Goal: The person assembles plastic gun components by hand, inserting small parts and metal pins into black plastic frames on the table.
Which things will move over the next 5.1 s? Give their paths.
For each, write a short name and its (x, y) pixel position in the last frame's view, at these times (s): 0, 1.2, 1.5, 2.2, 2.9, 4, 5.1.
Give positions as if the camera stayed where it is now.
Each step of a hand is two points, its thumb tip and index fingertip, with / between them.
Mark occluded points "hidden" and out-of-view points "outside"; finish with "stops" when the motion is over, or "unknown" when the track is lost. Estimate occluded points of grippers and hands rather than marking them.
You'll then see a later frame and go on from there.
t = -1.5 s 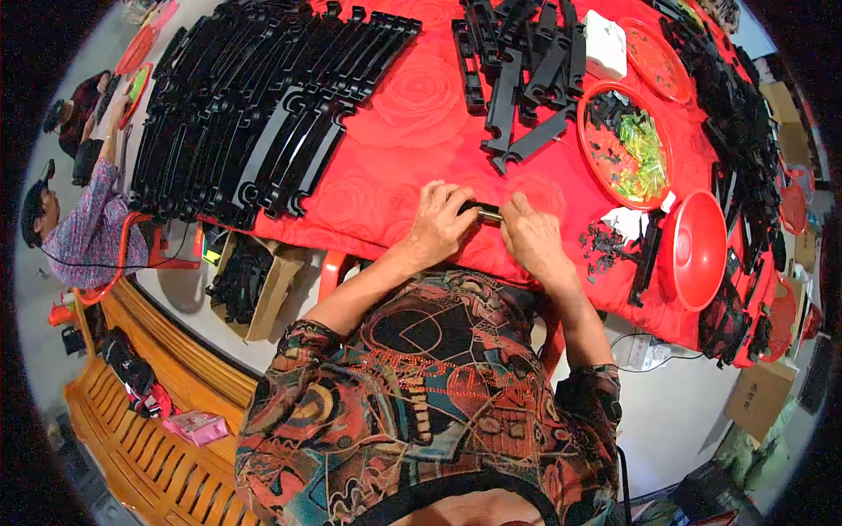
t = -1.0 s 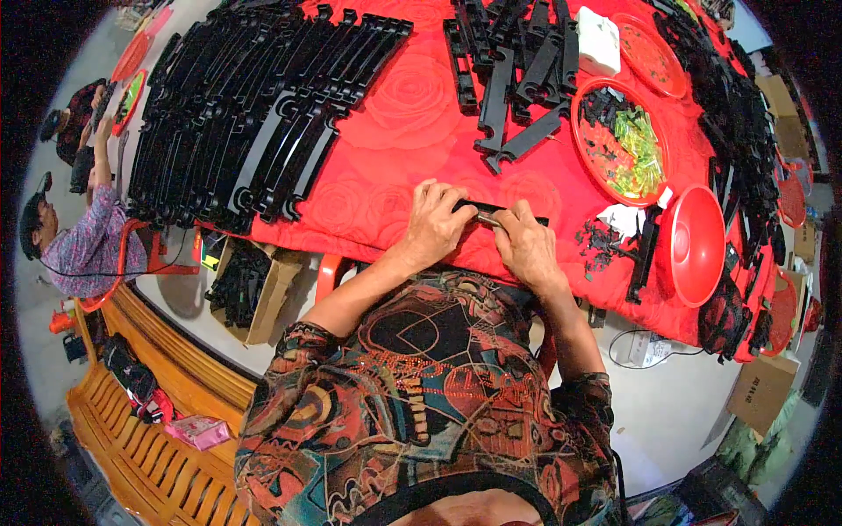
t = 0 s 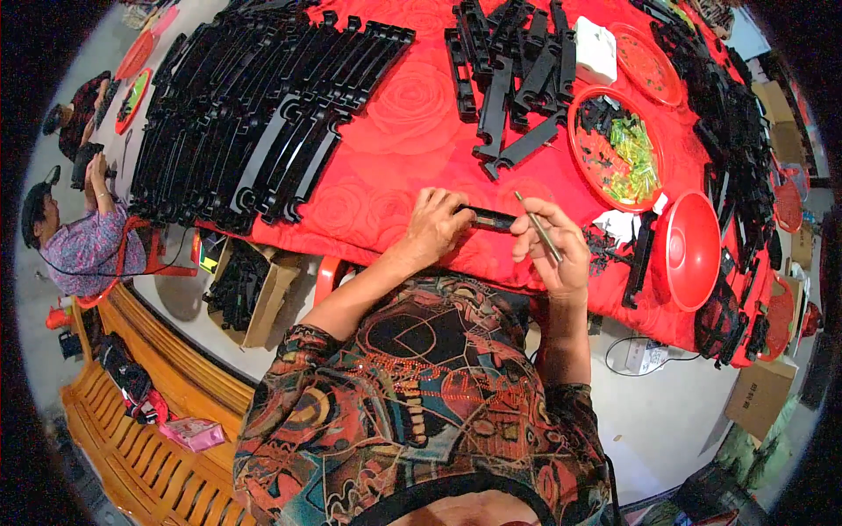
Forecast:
thin metal rod tool: (538, 227) (510, 209) (499, 213) (508, 218) (506, 219) hidden (574, 193)
left hand: (466, 224)/(468, 215) (458, 221)/(467, 216) (464, 223)/(468, 217) (464, 223)/(469, 219) (461, 222)/(471, 218) (465, 218)/(471, 210) (506, 222)/(505, 198)
right hand: (542, 231)/(523, 201) (500, 213)/(503, 210) (491, 216)/(498, 213) (502, 221)/(508, 219) (502, 220)/(510, 221) (581, 129)/(595, 136) (561, 185)/(556, 190)

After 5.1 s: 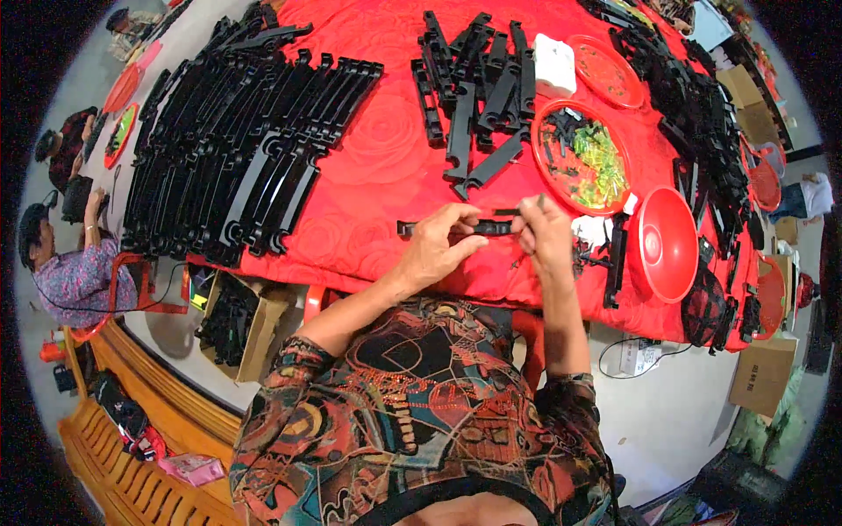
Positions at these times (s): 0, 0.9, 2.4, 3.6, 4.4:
thin metal rod tool: (541, 204) (522, 229) (491, 222) (482, 226) (476, 223)
left hand: (478, 239)/(475, 216) (436, 237)/(430, 212) (434, 243)/(433, 221) (448, 236)/(434, 224) (448, 236)/(430, 223)
right hand: (528, 198)/(523, 203) (501, 229)/(504, 235) (475, 225)/(485, 231) (470, 231)/(482, 232) (468, 228)/(479, 228)

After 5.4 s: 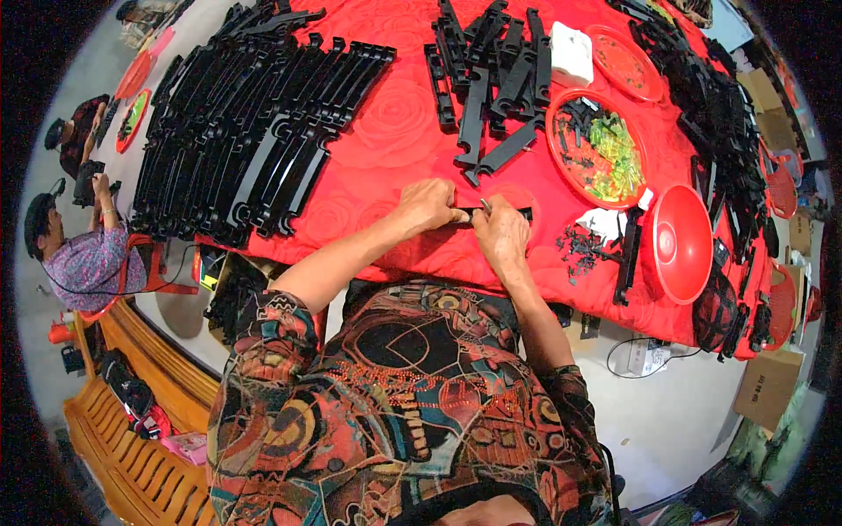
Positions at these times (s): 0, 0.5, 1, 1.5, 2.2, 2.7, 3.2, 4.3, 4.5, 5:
thin metal rod tool: (485, 205) (478, 212) (536, 219) (508, 221) (505, 224) (511, 220) (507, 222) stops
left hand: (465, 220)/(443, 205) (466, 220)/(443, 205) (461, 220)/(444, 205) (461, 225)/(456, 211) stops
right hand: (479, 211)/(491, 213) (475, 213)/(488, 216) (535, 205)/(533, 206) (502, 216)/(504, 216) (499, 218)/(504, 221) (505, 212)/(507, 216) (500, 214)/(504, 219) stops

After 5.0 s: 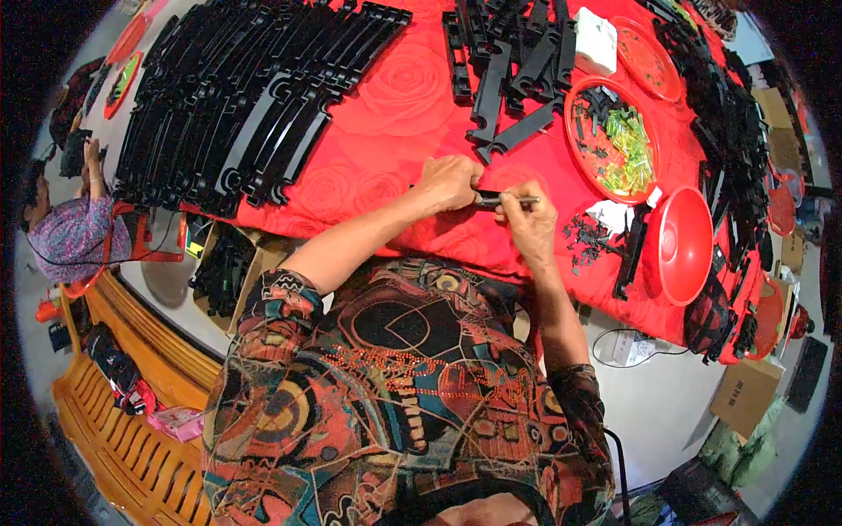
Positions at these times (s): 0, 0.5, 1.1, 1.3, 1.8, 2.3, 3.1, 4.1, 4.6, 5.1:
thin metal rod tool: (512, 200) (531, 224) (523, 223) (520, 223) (513, 223) (501, 218) (512, 205) (509, 211) (499, 215) (501, 215)
left hand: (474, 197)/(462, 188) (472, 209)/(467, 192) (453, 220)/(456, 209) (450, 221)/(463, 212) (448, 224)/(456, 213) (454, 220)/(454, 216) (457, 225)/(467, 218) (456, 226)/(482, 215) stops
right hand: (505, 197)/(511, 201) (534, 219)/(532, 216) (513, 221)/(520, 213) (510, 226)/(519, 217) (509, 227)/(505, 222) (497, 227)/(494, 212) (501, 216)/(492, 214) (520, 214)/(525, 209) (511, 218)/(518, 215) (512, 220)/(519, 216)

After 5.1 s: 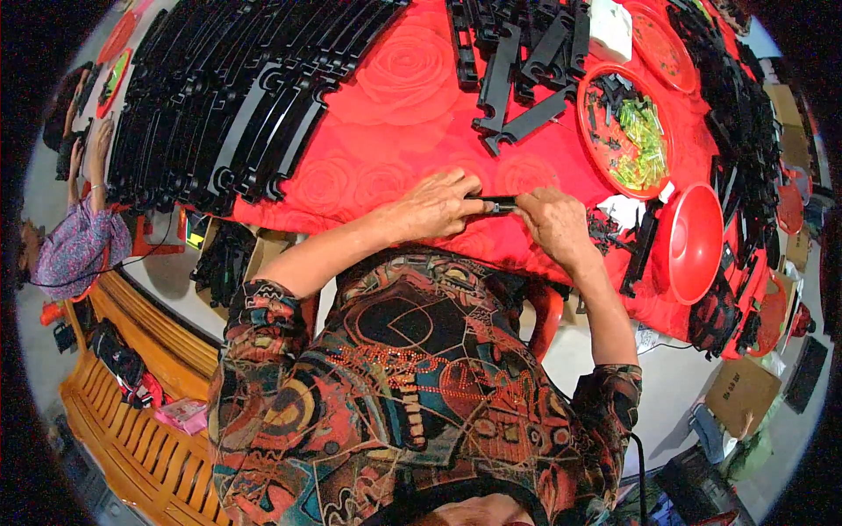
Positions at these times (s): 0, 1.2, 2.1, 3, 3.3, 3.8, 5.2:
long black plastic frame: (488, 206) (486, 208) (485, 205) (496, 216) (463, 193) (466, 198) (463, 201)
thin metal rod tool: (509, 208) (504, 209) (534, 227) (580, 210) (556, 221) (505, 211) (489, 206)
left hand: (463, 217)/(490, 208) (471, 222)/(490, 210) (447, 196)/(458, 195) (508, 259)/(512, 245) (479, 214)/(481, 204) (445, 206)/(456, 198) (449, 208)/(457, 198)
right hand: (520, 213)/(528, 209) (520, 215)/(523, 212) (538, 229)/(541, 228) (578, 220)/(579, 211) (558, 224)/(559, 222) (511, 214)/(517, 212) (501, 211)/(504, 205)

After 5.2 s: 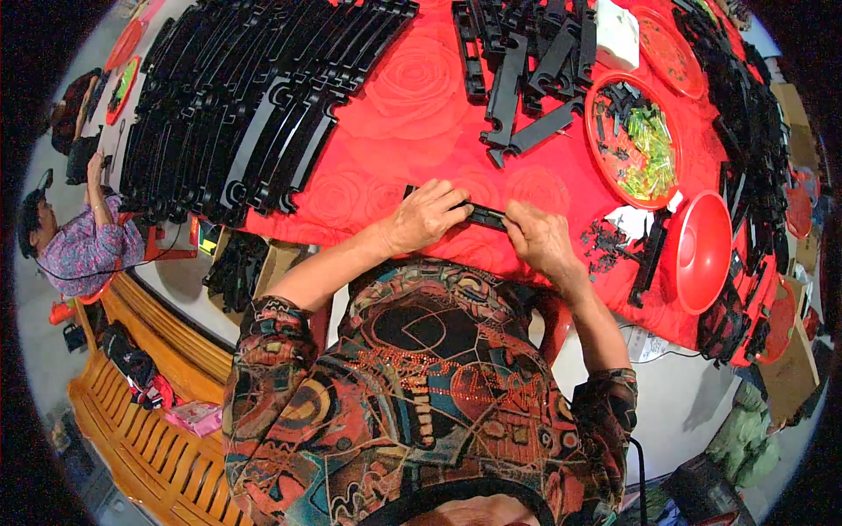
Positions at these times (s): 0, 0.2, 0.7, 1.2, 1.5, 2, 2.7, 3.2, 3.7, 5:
long black plastic frame: (471, 212) (471, 213) (473, 210) (473, 210) (476, 204) (432, 188) (463, 192) (477, 204) (478, 209) (477, 212)
thin metal rod tool: (497, 216) (496, 216) (500, 215) (539, 236) (542, 242) (540, 243) (544, 231) (525, 229) (505, 222) (499, 222)
left hand: (457, 219)/(465, 209) (458, 220)/(466, 210) (460, 216)/(463, 207) (484, 209)/(483, 197) (493, 201)/(497, 194) (421, 169)/(427, 140) (437, 184)/(431, 158) (440, 193)/(451, 182) (451, 209)/(462, 205) (458, 214)/(462, 211)
right hand: (509, 221)/(512, 215) (507, 223)/(508, 216) (509, 220)/(517, 214) (543, 239)/(550, 242) (544, 242)/(549, 244) (541, 245)/(546, 248) (543, 236)/(548, 236) (531, 233)/(534, 228) (516, 227)/(522, 227) (507, 226)/(513, 225)

